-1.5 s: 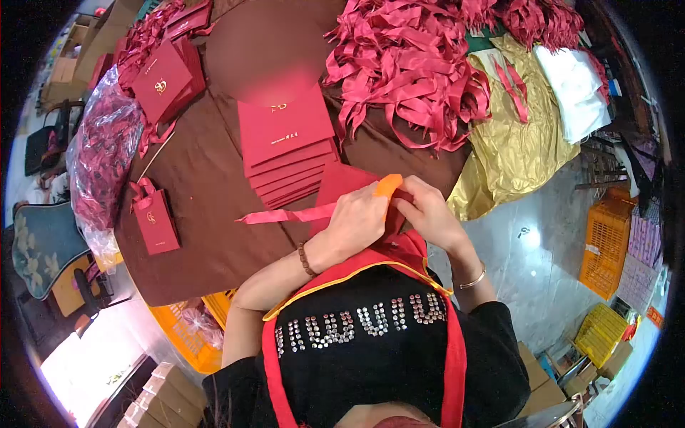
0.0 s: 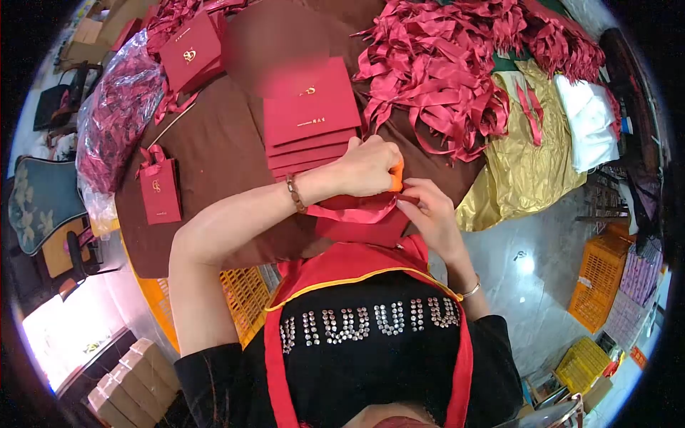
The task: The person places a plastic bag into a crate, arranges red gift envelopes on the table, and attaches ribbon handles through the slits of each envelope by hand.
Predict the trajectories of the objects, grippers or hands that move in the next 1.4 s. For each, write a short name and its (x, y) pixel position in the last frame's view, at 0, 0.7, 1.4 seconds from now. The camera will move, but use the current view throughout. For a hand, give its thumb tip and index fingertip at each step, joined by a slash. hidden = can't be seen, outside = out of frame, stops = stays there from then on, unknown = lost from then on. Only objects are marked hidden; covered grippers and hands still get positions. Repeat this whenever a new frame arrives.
red gift envelope: (362, 217) (369, 202) (359, 201)
red ribbon handle: (359, 215) (375, 205) (359, 189)
left hand: (396, 187)/(389, 184) (315, 203)/(318, 187) (306, 202)/(305, 191)
right hand: (401, 203)/(404, 195) (408, 197)/(409, 187) (383, 172)/(380, 158)

